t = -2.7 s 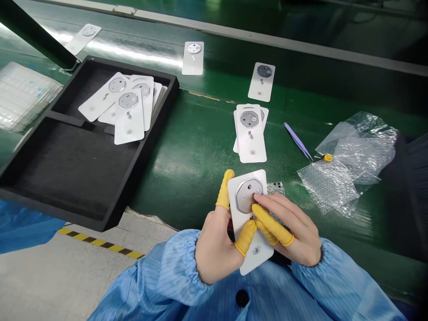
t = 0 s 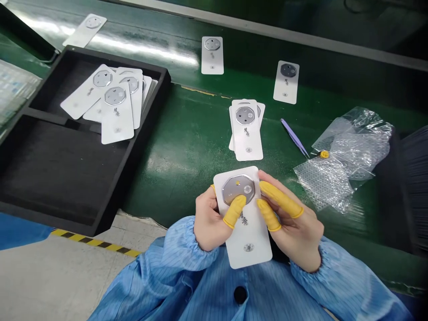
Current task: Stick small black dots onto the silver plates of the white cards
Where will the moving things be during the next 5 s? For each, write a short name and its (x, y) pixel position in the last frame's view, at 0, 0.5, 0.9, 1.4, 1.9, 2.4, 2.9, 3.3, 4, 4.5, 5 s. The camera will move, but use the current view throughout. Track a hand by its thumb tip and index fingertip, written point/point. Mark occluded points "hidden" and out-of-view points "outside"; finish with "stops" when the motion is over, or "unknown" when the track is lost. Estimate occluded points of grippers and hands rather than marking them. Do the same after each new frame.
white card with silver plate: (243, 217) (201, 212) (240, 224) (238, 225) (235, 224) (236, 219) (247, 211) (241, 227) (252, 231) (252, 227) (253, 212)
clear sheet of black dots: (262, 202) (259, 207) (266, 205) (269, 197) (265, 201) (258, 188) stops
left hand: (257, 202)/(244, 189) (208, 187)/(208, 181) (249, 208)/(250, 206) (246, 210)/(248, 212) (240, 207)/(243, 210) (243, 218)/(240, 206) (249, 218)/(237, 236) (244, 224)/(239, 233) (258, 233)/(253, 238) (254, 232)/(248, 240) (250, 225)/(243, 245)
right hand: (260, 205)/(262, 184) (269, 215)/(262, 203) (275, 210)/(268, 199) (260, 209)/(253, 198) (253, 200)/(251, 197) (262, 217)/(253, 216) (278, 231)/(252, 223) (261, 225)/(250, 219) (263, 238)/(256, 212) (262, 237)/(255, 214) (258, 234)/(246, 212)

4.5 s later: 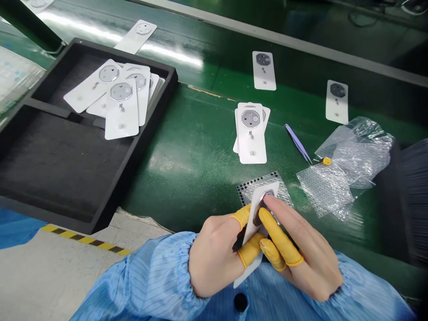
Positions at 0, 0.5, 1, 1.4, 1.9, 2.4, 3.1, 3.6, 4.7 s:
white card with silver plate: (255, 232) (257, 216) (253, 229) (258, 201) (255, 135) stops
white card with silver plate: (337, 102) (337, 102) (337, 102) (337, 102) (358, 86) (392, 63) (215, 219) (238, 228) (248, 218)
clear sheet of black dots: (264, 193) (264, 193) (264, 193) (264, 193) (264, 193) (264, 193) (281, 204) (287, 215) (284, 196)
left hand: (260, 237)/(253, 245) (256, 230)/(249, 250) (261, 206)/(262, 205) (270, 162)/(260, 172) (248, 115)/(238, 100) (260, 109)/(245, 86) (235, 202)/(231, 197) (263, 216)/(260, 212) (252, 221)/(251, 198)
right hand: (268, 243)/(264, 219) (263, 240)/(254, 216) (269, 211)/(278, 182) (285, 179)/(296, 145) unknown

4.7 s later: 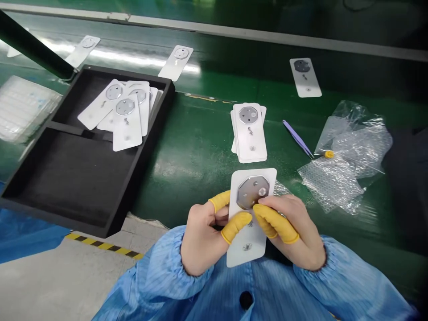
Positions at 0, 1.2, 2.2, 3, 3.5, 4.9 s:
white card with silver plate: (249, 217) (250, 212) (239, 212) (242, 220) (236, 213) (258, 187)
clear sheet of black dots: (280, 191) (280, 191) (282, 214) (271, 205) (292, 192) (292, 192)
left hand: (250, 218)/(249, 196) (248, 216)/(248, 219) (247, 207)/(249, 197) (249, 209)/(255, 204) (236, 210)/(231, 181) (263, 170)/(245, 148)
right hand: (268, 220)/(262, 204) (253, 230)/(254, 201) (282, 198)/(277, 189) (260, 198)/(254, 197) (274, 195)/(272, 194) (298, 196)/(305, 160)

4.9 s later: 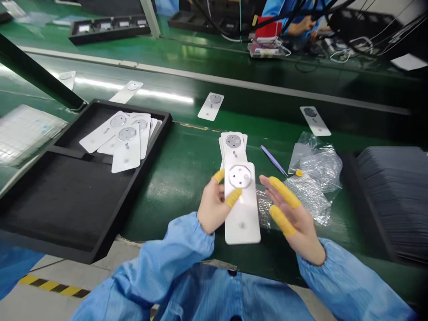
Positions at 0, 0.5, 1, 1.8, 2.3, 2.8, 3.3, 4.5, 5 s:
white card with silver plate: (241, 202) (231, 156) stops
white card with silver plate: (315, 120) (314, 109) (314, 102) (243, 240) (250, 237) (210, 218) (239, 228) (234, 219) (198, 212)
clear sheet of black dots: (265, 210) (265, 210) (265, 210) (246, 221) (246, 214) (243, 217) (237, 202) stops
left hand: (243, 188)/(230, 169) (228, 159)/(216, 142) (242, 166)/(221, 143) (252, 231)/(247, 229) (251, 229)/(255, 233) (214, 218)/(206, 198) (246, 241)/(246, 219) (244, 241)/(244, 232) (198, 208)/(193, 190)

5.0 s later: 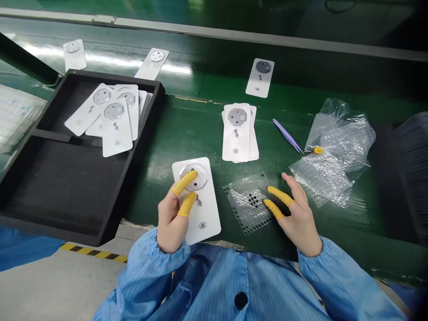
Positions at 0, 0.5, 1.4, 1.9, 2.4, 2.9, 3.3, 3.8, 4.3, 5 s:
white card with silver plate: (197, 201) (241, 228) (241, 222) (206, 206) (256, 233) (246, 233) (256, 234) (253, 235) (253, 219) (241, 135)
white card with silver plate: (260, 78) (260, 78) (260, 78) (260, 78) (260, 78) (260, 78) (260, 78) (260, 78) (260, 78) (313, 80)
clear sheet of black dots: (251, 202) (260, 207) (255, 193) (249, 196) (241, 187) stops
left hand: (200, 193)/(193, 173) (257, 208)/(255, 203) (251, 205)/(255, 200) (211, 198)/(199, 174) (255, 234)/(259, 238) (251, 230)/(242, 246) (258, 239)/(255, 241) (254, 234)/(257, 237) (266, 204)/(258, 185) (233, 121)/(222, 104)
right hand: (271, 201)/(271, 185) (271, 191)/(260, 181) (258, 205)/(252, 197) (265, 199)/(260, 196) (266, 220)/(271, 205) (257, 232)/(247, 209) (262, 234)/(261, 215) (260, 245)/(256, 209) (260, 215)/(268, 193) (304, 84)/(315, 80)

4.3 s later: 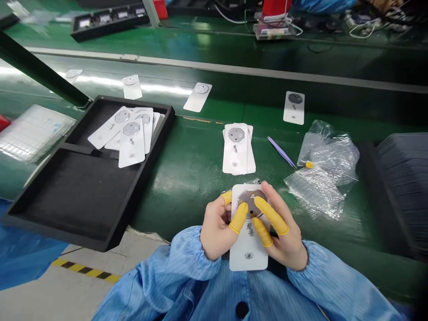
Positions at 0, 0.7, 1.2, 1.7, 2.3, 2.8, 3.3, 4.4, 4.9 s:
white card with silver plate: (249, 227) (239, 151) stops
white card with silver plate: (294, 107) (299, 108) (307, 93) (197, 171) (242, 229) (241, 229) (186, 209) (244, 226) (245, 212)
clear sheet of black dots: (254, 182) (254, 182) (254, 182) (254, 182) (259, 206) (249, 206) (250, 219) (270, 223) (270, 223)
crumpled clear plastic film: (329, 153) (329, 153) (329, 153) (329, 153) (329, 153) (329, 153) (329, 153) (329, 153) (326, 140)
left hand: (257, 210)/(253, 195) (232, 139)/(222, 126) (228, 143)/(218, 127) (202, 162)/(186, 139) (257, 219)/(251, 213) (250, 220)/(254, 212) (194, 205)/(161, 177) (256, 229)/(249, 204) (241, 211)/(231, 191)
right hand: (255, 223)/(259, 201) (292, 109)/(301, 106) (301, 91)/(305, 90) (268, 208)/(270, 191) (267, 197)/(261, 184) (257, 215)/(250, 208) (263, 221)/(258, 215) (254, 231)/(247, 208) (309, 140)/(315, 125)

